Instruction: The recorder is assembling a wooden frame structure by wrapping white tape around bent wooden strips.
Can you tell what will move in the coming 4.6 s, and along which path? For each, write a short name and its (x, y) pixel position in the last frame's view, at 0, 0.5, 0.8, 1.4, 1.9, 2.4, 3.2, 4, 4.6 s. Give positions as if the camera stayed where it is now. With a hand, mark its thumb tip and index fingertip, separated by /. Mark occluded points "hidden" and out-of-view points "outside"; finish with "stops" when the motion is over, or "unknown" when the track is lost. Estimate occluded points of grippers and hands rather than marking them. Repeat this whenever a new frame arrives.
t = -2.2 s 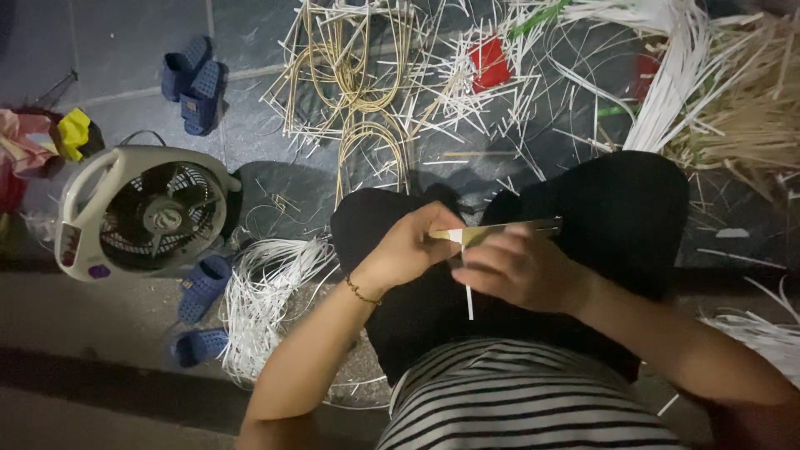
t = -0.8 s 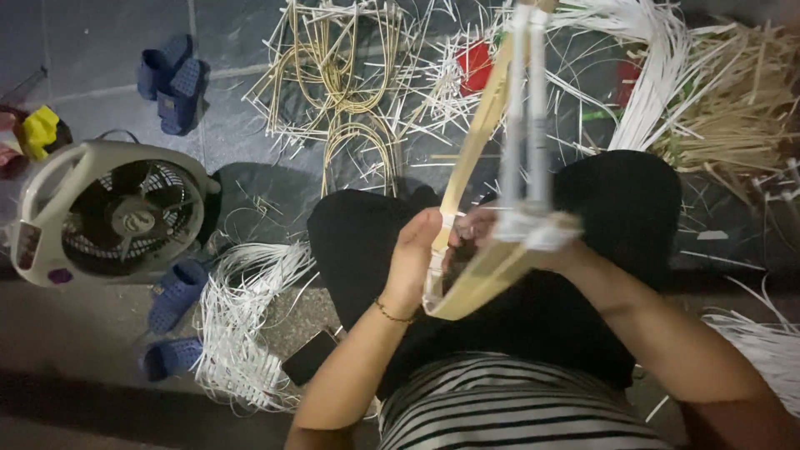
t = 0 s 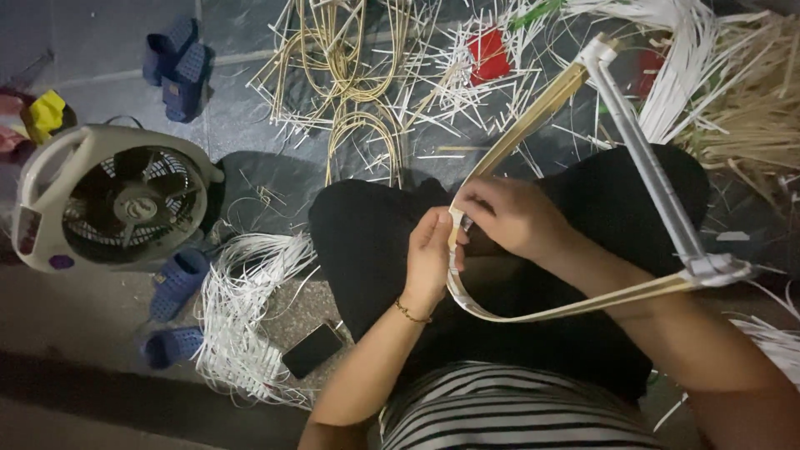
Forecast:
bent wooden arch frame with white crossbars: (569, 206) (543, 200) (548, 199) (517, 198) (558, 216) (539, 209) (551, 222) (498, 206) (575, 221)
left hand: (445, 214)/(462, 221) (438, 214)/(455, 223) (437, 215)/(454, 221) (425, 212)/(459, 215) (428, 210)/(459, 214) (416, 210)/(459, 219) (444, 209)/(467, 230) stops
right hand: (462, 205)/(461, 200) (456, 207)/(458, 197) (452, 207)/(459, 206) (457, 225)/(456, 214) (455, 210)/(460, 207) (456, 219)/(448, 211) (472, 247)/(470, 240) (457, 248)/(465, 233) (449, 249)/(454, 242)

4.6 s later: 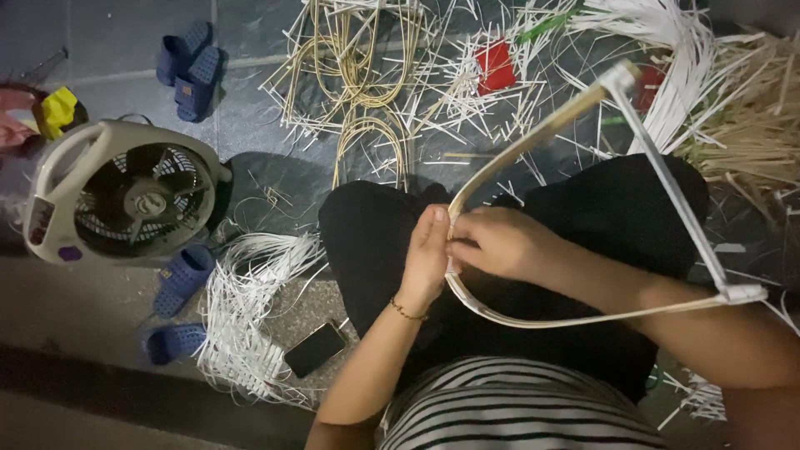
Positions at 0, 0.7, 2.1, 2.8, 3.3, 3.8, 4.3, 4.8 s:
bent wooden arch frame with white crossbars: (575, 225) (577, 231) (488, 198) hidden hidden hidden hidden hidden
pair of bent wooden arches with white crossbars: (371, 153) (371, 153) (371, 153) (371, 153) (364, 168) (376, 170) (321, 55) (528, 193)
left hand: (441, 212)/(457, 221) (448, 220)/(459, 214) (422, 177)/(405, 151) (361, 184)/(357, 181) (339, 178)/(307, 174) (336, 182)/(336, 183) (264, 118)/(268, 127) (454, 210)/(448, 217)
right hand: (451, 249)/(456, 243) (465, 238)/(469, 239) (554, 180)/(544, 160) unknown

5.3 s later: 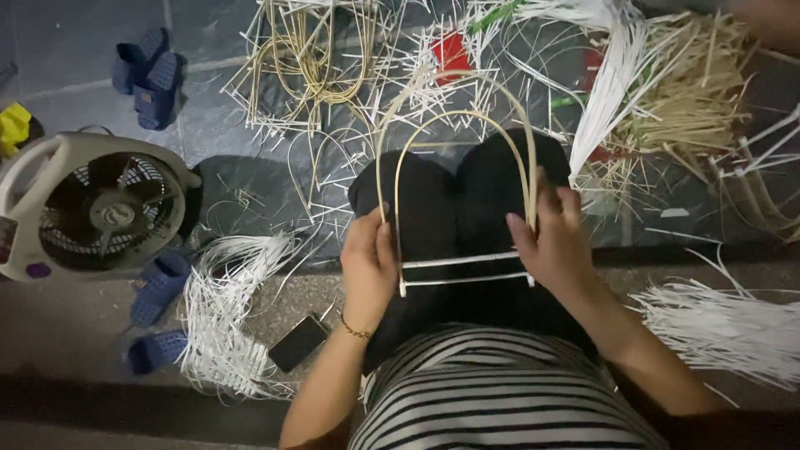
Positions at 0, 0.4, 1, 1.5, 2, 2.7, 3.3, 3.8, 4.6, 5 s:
pair of bent wooden arches with white crossbars: (460, 188) (465, 205) (466, 204) (465, 197) (467, 196) (464, 204) (466, 202) (466, 202) (466, 198) (458, 200)
left hand: (382, 225)/(384, 208) (397, 241)/(391, 220) (399, 241)/(392, 217) (399, 237)/(393, 212) (400, 239)/(395, 216) (395, 242)/(389, 207) (401, 238)/(394, 212) (401, 237)/(396, 212) (402, 236)/(394, 212) (394, 239)/(383, 216)
right hand: (513, 217)/(539, 170) (527, 237)/(533, 199) (527, 235)/(534, 199) (526, 232)/(533, 195) (529, 230)/(535, 196) (527, 227)/(533, 194) (531, 233)/(533, 201) (530, 231)/(534, 200) (528, 235)/(541, 203) (522, 248)/(519, 227)

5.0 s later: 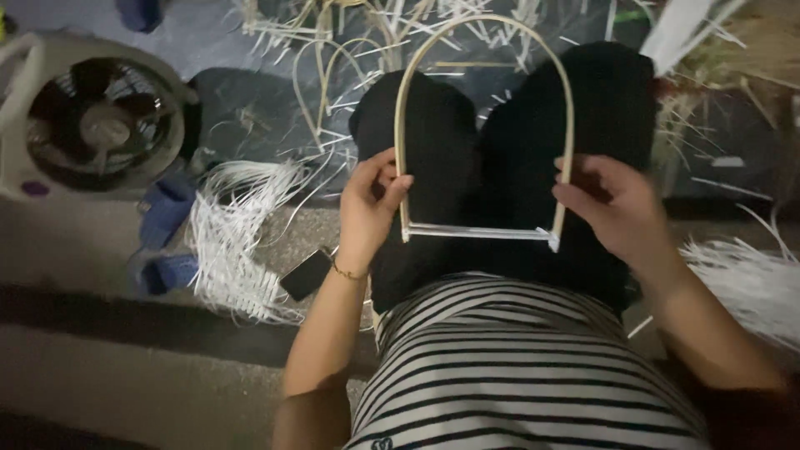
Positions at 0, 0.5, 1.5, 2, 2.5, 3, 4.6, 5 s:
pair of bent wooden arches with white crossbars: (484, 135) (473, 132) (469, 137) (461, 131) (457, 133) (400, 132) (464, 178) (496, 148)
left hand: (408, 179)/(396, 152) (404, 166)/(394, 139) (421, 124)/(435, 132) (425, 124)/(428, 127) (415, 148)/(412, 123) (337, 131)/(332, 114) (398, 219)/(398, 196) (453, 164)/(453, 140)
right hand: (556, 193)/(554, 168) (547, 155)/(552, 132) (518, 124)/(496, 120) (494, 127)/(495, 132) (495, 134)/(500, 107) (716, 268)/(714, 259) (717, 23)/(715, 25) outside

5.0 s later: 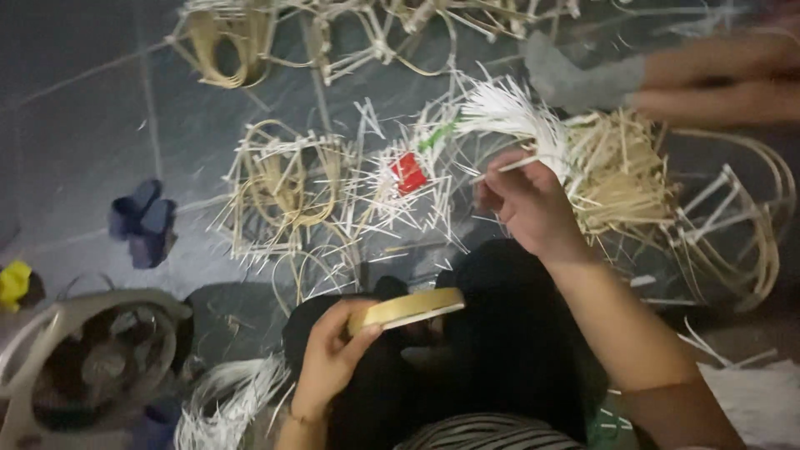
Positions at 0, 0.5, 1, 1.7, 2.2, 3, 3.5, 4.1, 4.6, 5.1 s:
pair of bent wooden arches with white crossbars: (408, 309) (386, 319) (372, 330) (384, 337) (387, 336) (391, 342) (397, 345) (384, 348) (398, 348) (393, 342)
long white tape strip: (510, 166) (453, 271) (466, 360) (361, 297) (387, 299) (402, 339) (420, 253) (444, 387) (414, 265) (395, 385)
left hand: (377, 328)/(375, 310) (370, 332)/(365, 312) (370, 341)/(364, 317) (375, 348)/(367, 331) (371, 353)/(367, 327) (384, 362)/(373, 335) (380, 370)/(379, 340) (385, 364)/(381, 343) (385, 374)/(384, 346) (383, 362)/(382, 343)
right hand: (500, 172)/(496, 171) (415, 301)/(410, 294) (389, 342)/(382, 349) (353, 299)/(367, 298) (400, 298)/(416, 300) (365, 312)/(368, 299) (425, 180)/(437, 189) (404, 381)/(396, 368) (417, 208)/(430, 221) (403, 400)/(395, 393)

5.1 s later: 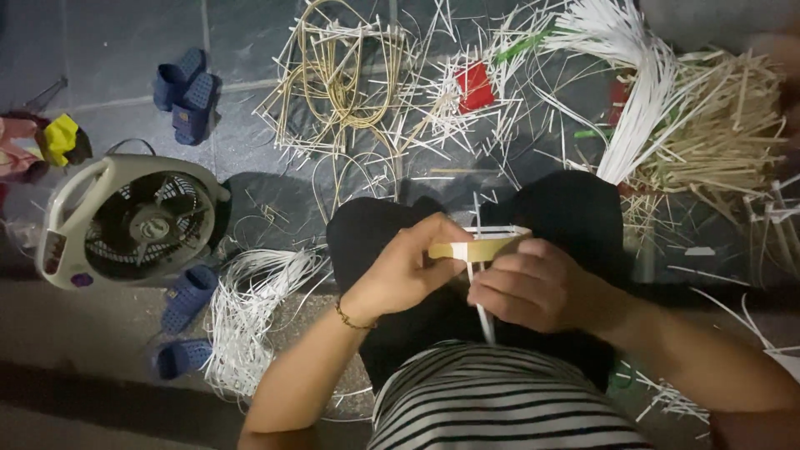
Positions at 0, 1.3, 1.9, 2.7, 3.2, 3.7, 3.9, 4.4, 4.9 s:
pair of bent wooden arches with white crossbars: (479, 246) (479, 249) (487, 249) (472, 259) (453, 251) (476, 245) (490, 247) (481, 248) (473, 255)
long white tape strip: (476, 288) (470, 267) (482, 211) (411, 209) (460, 254) (533, 285) (539, 187) (461, 251) (471, 256)
left hand: (463, 264)/(467, 245) (465, 266)/(467, 247) (466, 268)/(474, 240) (449, 279)/(432, 246) (445, 266)/(449, 242) (454, 263)/(466, 240) (475, 277)/(470, 243) (468, 264)/(474, 242) (478, 278)/(482, 248)
right hand: (480, 304)/(476, 294) (481, 302)/(472, 300) (487, 188)/(500, 196) (420, 228)/(435, 231) (468, 279)/(461, 273) (506, 284)/(495, 270) (509, 209)/(505, 214) (520, 235)/(525, 234) (498, 250)/(497, 245)

